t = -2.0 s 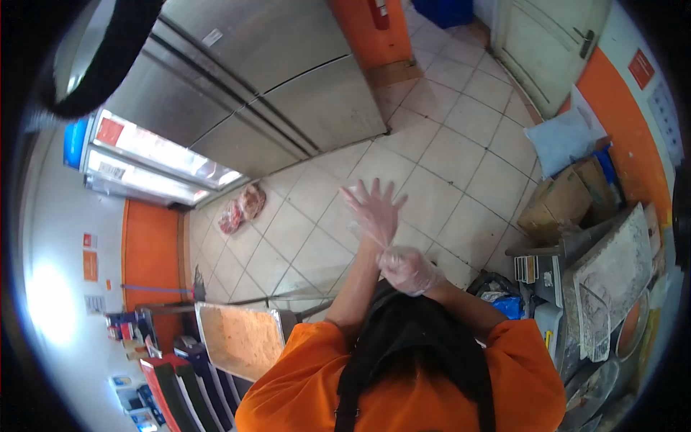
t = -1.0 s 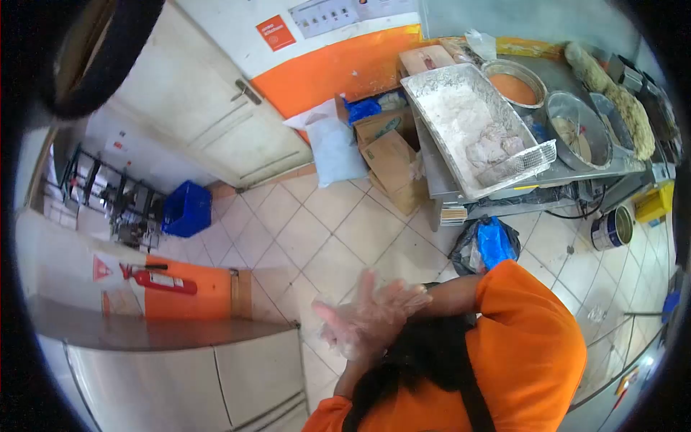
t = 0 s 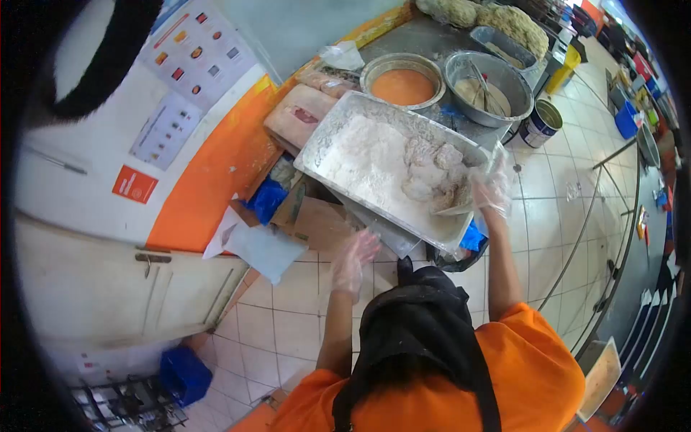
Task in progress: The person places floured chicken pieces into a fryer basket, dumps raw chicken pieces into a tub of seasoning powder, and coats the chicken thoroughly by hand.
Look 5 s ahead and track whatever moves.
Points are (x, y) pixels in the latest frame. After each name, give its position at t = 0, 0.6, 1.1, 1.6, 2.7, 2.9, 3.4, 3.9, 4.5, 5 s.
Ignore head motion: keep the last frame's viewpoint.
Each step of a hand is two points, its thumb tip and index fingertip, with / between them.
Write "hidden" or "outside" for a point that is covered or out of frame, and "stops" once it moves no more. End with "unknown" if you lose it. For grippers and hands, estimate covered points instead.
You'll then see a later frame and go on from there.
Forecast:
tub of white flour: (389, 167) (389, 167) (393, 163) (403, 171) (424, 227) (473, 237) (570, 199) (607, 152) (586, 93) (563, 71)
rectangular wire sieve basket: (473, 186) (463, 131) (458, 118) (343, 118) (315, 216) (361, 231) (552, 150) (597, 100) (582, 79) (558, 76)
left hand: (356, 237)/(367, 232) (379, 167)/(381, 170) (428, 195)/(430, 179) (316, 142)/(313, 132) (335, 253)/(312, 242) (395, 281)/(359, 268) (581, 194)/(570, 186) (619, 124)/(611, 119) (604, 92)/(598, 91) (582, 84)/(576, 84)
right hand: (472, 167)/(498, 155) (457, 136)/(448, 104) (467, 116)/(455, 89) (350, 109)/(351, 81) (508, 248)/(510, 238) (549, 249)/(551, 243) (615, 214)/(613, 214) (638, 180)/(638, 181) (606, 88)/(605, 87) (579, 58)/(577, 57)

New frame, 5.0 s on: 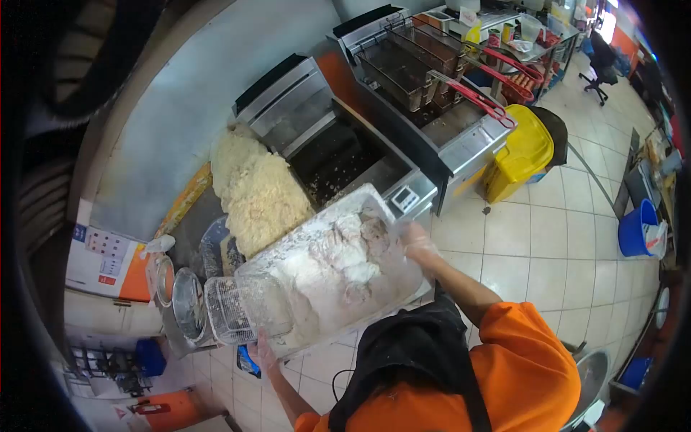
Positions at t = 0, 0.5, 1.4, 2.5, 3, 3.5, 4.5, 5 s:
floured chicken piece: hidden (382, 223) (395, 87) (363, 79) stops
floured chicken piece: hidden hidden hidden (379, 222) (381, 227) (399, 227) (406, 188) (368, 90)
left hand: (262, 335)/(257, 330) (269, 337)/(272, 343) (270, 335)/(273, 340) (276, 335)/(275, 339) stops
right hand: (396, 242)/(397, 236) (360, 219)/(365, 215) (379, 76)/(384, 86) (354, 233)/(355, 227) (362, 240)/(355, 232) (392, 238)/(389, 235) (375, 202)/(367, 189) (352, 55)/(348, 50)

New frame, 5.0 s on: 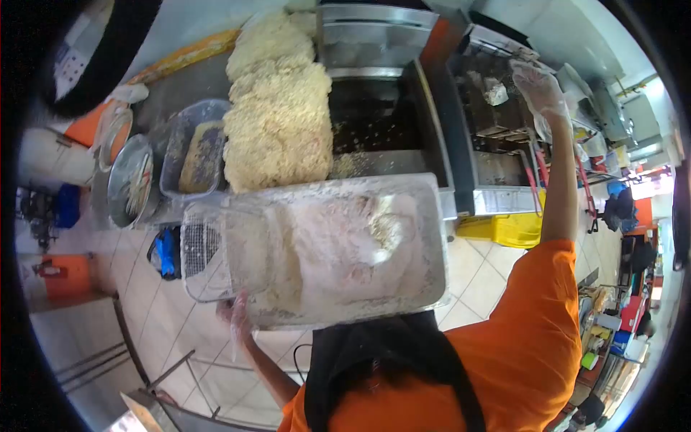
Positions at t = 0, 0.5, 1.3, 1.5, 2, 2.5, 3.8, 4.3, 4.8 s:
floured chicken piece: hidden (357, 220) (351, 228) (347, 237) (478, 151) (478, 114) (478, 114) (478, 114) hidden
floured chicken piece: hidden hidden hidden hidden hidden hidden (385, 256) (437, 221) (500, 115)
right hand: (515, 79)/(511, 69) (347, 209)/(356, 206) (343, 241)/(336, 231) (345, 249)/(340, 242) (486, 157)/(486, 140) (426, 170)/(422, 167) (379, 273)/(370, 253) (441, 216)/(434, 200) (533, 101)/(534, 96)

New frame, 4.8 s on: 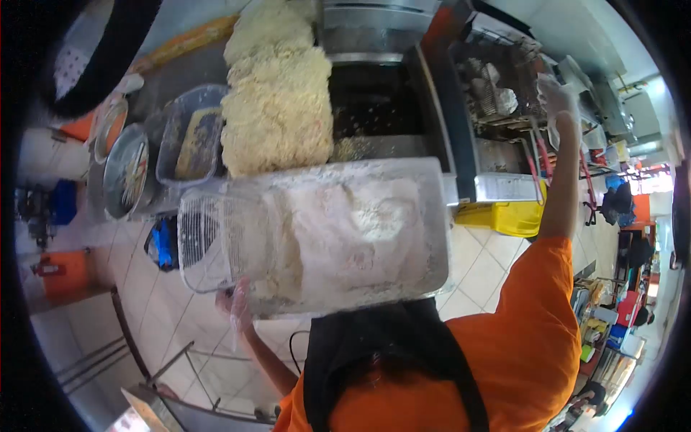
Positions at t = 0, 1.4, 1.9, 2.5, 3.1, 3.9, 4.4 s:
tub of white flour: (343, 238) (337, 240) (345, 239) (340, 237) (342, 236) (347, 234) (328, 236)
floured chicken piece: (361, 260) (361, 259) (454, 185) (518, 78) hidden hidden hidden
left hand: (241, 283)/(236, 282) (241, 280)/(235, 280) (241, 281)/(237, 280) (242, 281)/(235, 278) (243, 281)/(235, 275) (246, 277)/(237, 283) (227, 276)/(221, 289)
right hand: (537, 89)/(538, 84) (357, 281)/(342, 267) (505, 180)/(467, 165) (542, 51)/(545, 54) (387, 230)/(391, 222) (553, 144)/(550, 148) (549, 139)/(544, 140)

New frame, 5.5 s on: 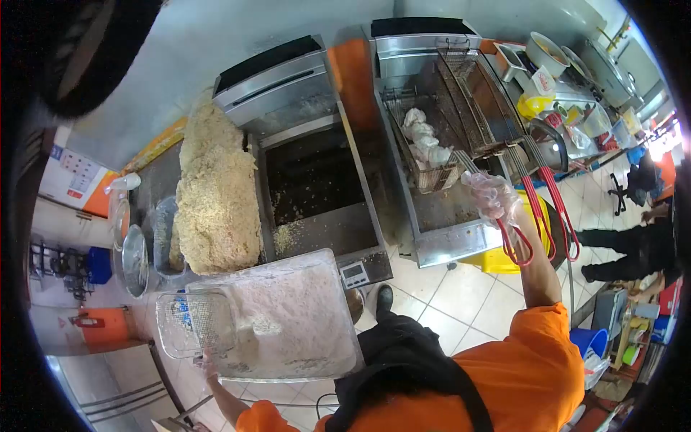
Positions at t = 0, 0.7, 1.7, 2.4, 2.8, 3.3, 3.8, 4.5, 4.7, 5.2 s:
tub of white flour: (279, 319) (281, 318) (227, 348) (189, 355) (230, 414) outside outside stops
rectangular wire sieve basket: (198, 323) (197, 325) (186, 369) (175, 345) (207, 406) outside outside outside hidden hidden
tub of orange seasoning powder: hidden hidden outside outside outside outside outside (173, 419) (167, 407) (125, 323)
left hand: (204, 347)/(199, 349) (208, 350)/(199, 354) (185, 414)/(180, 410) (169, 420)/(164, 420) outside outside outside outside outside (112, 336)/(113, 337)
right hand: (477, 184)/(473, 182) (461, 206)/(462, 204) (235, 359)/(242, 345) (160, 333)/(160, 325) (165, 401)/(164, 399) outside/(177, 431) (172, 420)/(173, 418) (151, 397)/(152, 397) (144, 383)/(144, 382) (133, 331)/(133, 328)

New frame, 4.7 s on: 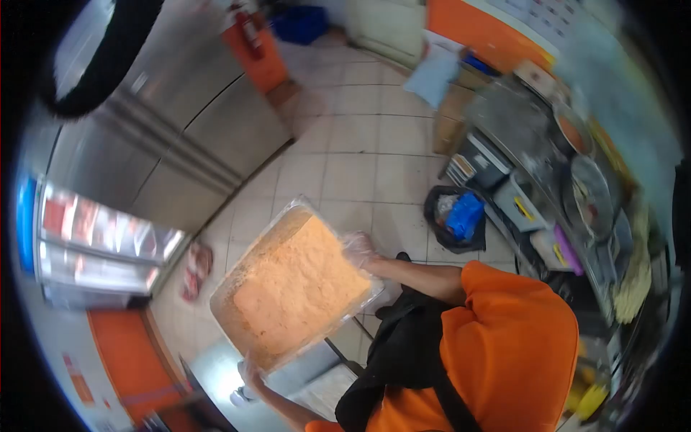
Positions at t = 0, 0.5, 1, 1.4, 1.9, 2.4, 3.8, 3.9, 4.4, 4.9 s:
tub of orange seasoning powder: (294, 286) (468, 156) (513, 141) (513, 121) stops
plastic bag of raw chicken: hidden (562, 91) (562, 91) (562, 91) (562, 91) (551, 113) (571, 87) stops
scissors: hidden hidden hidden hidden (562, 155) (565, 169) (563, 82) (561, 83) (566, 85) (566, 126)
left hand: (248, 348)/(250, 352) (391, 111)/(380, 112) (482, 77)/(482, 78) (494, 60)/(496, 63) (546, 65)/(545, 64) (559, 96)/(559, 94) (579, 82)/(575, 83) (576, 82)/(572, 82) (576, 78)/(572, 81) (576, 77)/(572, 78)
right hand: (350, 240)/(349, 237) (521, 213)/(522, 210) (526, 195)/(530, 198) (519, 159)/(519, 165) (561, 157)/(562, 164) (554, 166)/(555, 174) (567, 84)/(561, 78) (566, 83)/(560, 78) (572, 88)/(568, 83) (563, 126)/(567, 137)

